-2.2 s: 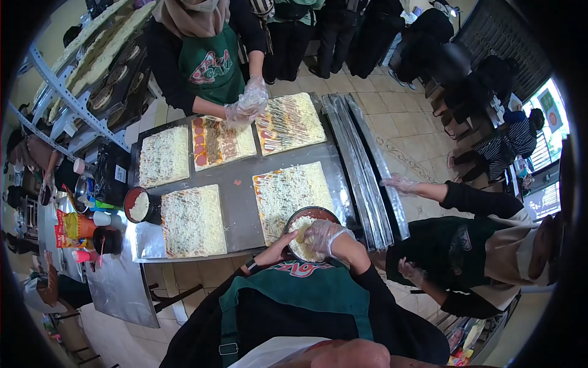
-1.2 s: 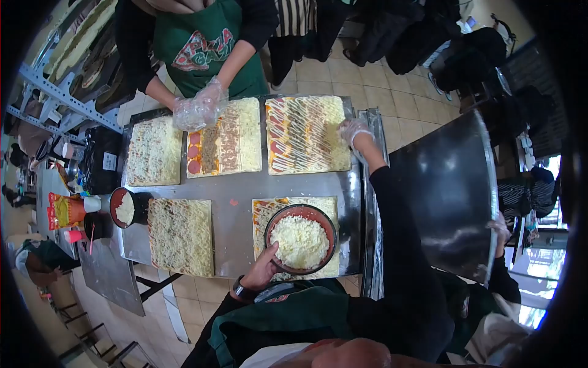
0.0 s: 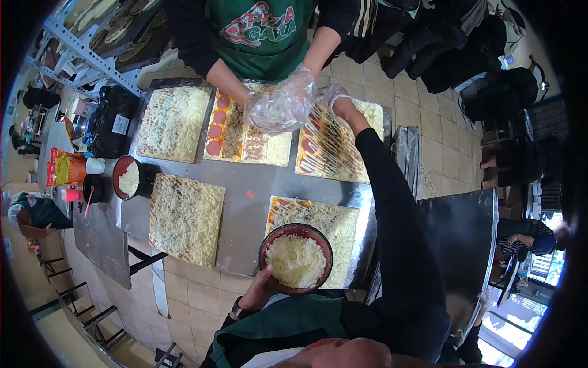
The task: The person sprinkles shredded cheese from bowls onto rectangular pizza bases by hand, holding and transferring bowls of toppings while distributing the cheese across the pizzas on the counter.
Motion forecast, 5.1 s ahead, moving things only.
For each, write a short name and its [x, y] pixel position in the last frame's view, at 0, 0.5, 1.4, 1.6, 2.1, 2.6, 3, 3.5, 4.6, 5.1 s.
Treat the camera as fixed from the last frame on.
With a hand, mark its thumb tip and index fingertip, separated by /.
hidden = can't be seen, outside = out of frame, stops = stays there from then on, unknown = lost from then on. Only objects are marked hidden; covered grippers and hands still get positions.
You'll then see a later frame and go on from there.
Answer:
red and black bowl of shredded cheese: [296, 259] [293, 263] [290, 242] [299, 231] [313, 216] [302, 231] [298, 231] [306, 227] [320, 230] [317, 238]
left hand: [270, 265]/[284, 257] [268, 270]/[282, 258] [267, 249]/[280, 241] [278, 239]/[285, 228] [292, 222]/[294, 212] [279, 237]/[290, 231] [273, 238]/[287, 232] [286, 236]/[287, 223] [297, 236]/[307, 229] [293, 244]/[304, 235]
right hand: [321, 99]/[317, 97] [315, 135]/[315, 134] [322, 159]/[320, 156] [296, 250]/[285, 229] [316, 206]/[313, 199] [320, 146]/[318, 144] [334, 113]/[332, 111] [309, 247]/[293, 225] [345, 105]/[342, 103] [335, 157]/[337, 146]

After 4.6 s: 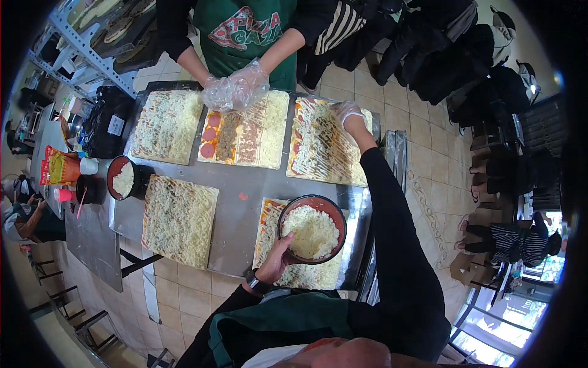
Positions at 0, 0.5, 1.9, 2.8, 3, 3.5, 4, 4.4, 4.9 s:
red and black bowl of shredded cheese: [311, 229] [309, 236] [332, 216] [317, 226] [314, 228] [327, 228] [331, 221] [326, 221] [325, 223]
left hand: [290, 234]/[299, 228] [286, 241]/[296, 234] [311, 215]/[320, 212] [294, 229]/[305, 225] [292, 232]/[304, 227] [307, 230]/[314, 224] [313, 223]/[312, 216] [308, 224]/[311, 218] [305, 226]/[310, 221]
right hand: [336, 111]/[333, 109] [325, 159]/[328, 149] [351, 162]/[349, 156] [343, 149]/[344, 150] [355, 155]/[352, 153] [324, 246]/[324, 238] [340, 185]/[339, 178] [359, 148]/[359, 145] [369, 116]/[368, 116]

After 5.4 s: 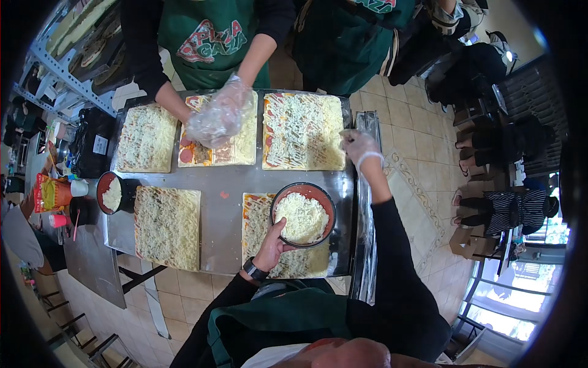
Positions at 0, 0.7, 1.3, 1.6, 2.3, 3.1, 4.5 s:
red and black bowl of shredded cheese: [303, 215] [316, 219] [309, 207] [306, 210] [289, 217] [307, 216] [294, 219]
left hand: [281, 220]/[292, 215] [297, 219]/[306, 216] [287, 208]/[295, 205] [284, 213]/[293, 209] [266, 222]/[278, 220] [288, 221]/[288, 212] [274, 225]/[275, 217]
right hand: [342, 142]/[343, 135] [314, 233]/[311, 227] [336, 122]/[334, 123] [325, 116]/[326, 112] [288, 108]/[288, 105] [306, 233]/[303, 226] [274, 126]/[275, 126]

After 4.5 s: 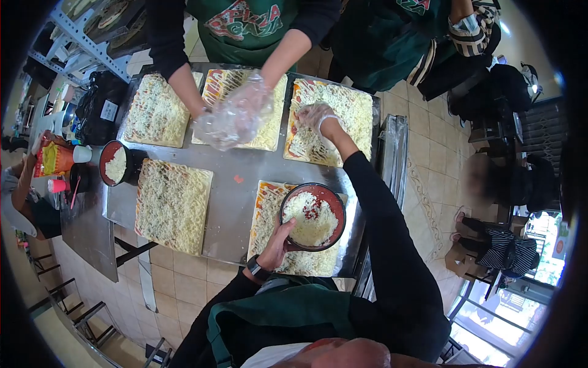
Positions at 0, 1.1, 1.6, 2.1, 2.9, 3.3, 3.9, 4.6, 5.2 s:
red and black bowl of shredded cheese: [312, 217] [328, 211] [327, 205] [319, 212] [213, 270] [186, 281] [181, 275] [199, 273] [201, 278]
left hand: [292, 221]/[291, 211] [308, 213]/[309, 204] [307, 204]/[312, 200] [296, 217]/[299, 208] [187, 273]/[200, 251] [166, 282]/[177, 260] [159, 280]/[178, 253] [178, 280]/[196, 253] [179, 284]/[199, 254]
right hand: [302, 115]/[302, 114] [320, 232]/[321, 224] [334, 128]/[333, 123] [360, 115]/[359, 109] [203, 289]/[209, 281] [173, 297]/[178, 282] [202, 275]/[205, 262] [205, 275]/[208, 263] [227, 271]/[230, 261]

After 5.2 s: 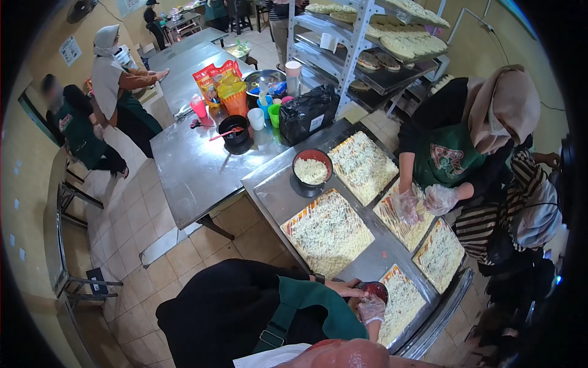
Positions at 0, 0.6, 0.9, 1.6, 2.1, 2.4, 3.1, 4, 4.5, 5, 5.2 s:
red and black bowl of shredded cheese: [369, 298] [365, 280] [364, 285] [367, 288] [364, 286] [363, 285] [374, 279] [363, 287] [363, 287] [358, 287] [358, 291]
left hand: [369, 293]/[362, 283] [356, 273]/[356, 267] [358, 276]/[356, 268] [365, 279]/[360, 273] [359, 279]/[358, 275] [361, 279]/[357, 275] [368, 268]/[365, 262] [361, 274]/[355, 269] [358, 280]/[354, 272] [352, 281]/[352, 275] [349, 286]/[351, 280]
right hand: [359, 305]/[365, 299] [357, 291]/[364, 278] [350, 294]/[352, 285] [357, 297]/[355, 295] [352, 298]/[351, 296] [347, 295]/[345, 292] [377, 281]/[381, 274] [353, 295]/[357, 286] [352, 292]/[355, 281] [345, 297]/[350, 288] [343, 300]/[346, 291]

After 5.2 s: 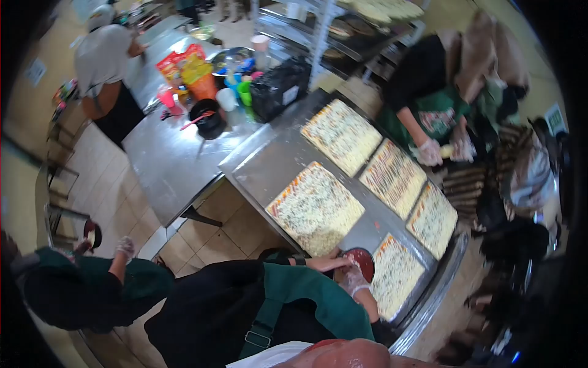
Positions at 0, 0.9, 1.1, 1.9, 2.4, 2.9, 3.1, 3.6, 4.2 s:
red and black bowl of shredded cheese: [356, 267] [388, 226] [387, 217] [366, 216] [359, 218] [356, 219] [355, 219] [355, 216] [376, 207]
left hand: [346, 263]/[346, 256] [380, 217]/[377, 220] [378, 208]/[375, 211] [354, 210]/[354, 214] [343, 212]/[346, 216] [342, 212]/[344, 217] [340, 213]/[342, 216] [339, 210]/[342, 213] [366, 202]/[360, 201]
right hand: [341, 278]/[343, 268] [421, 217]/[413, 212] [420, 190]/[417, 188] [399, 146]/[398, 146] [386, 157]/[384, 157] [378, 168]/[378, 166] [378, 173]/[375, 172] [384, 169]/[382, 166] [370, 223]/[367, 216]

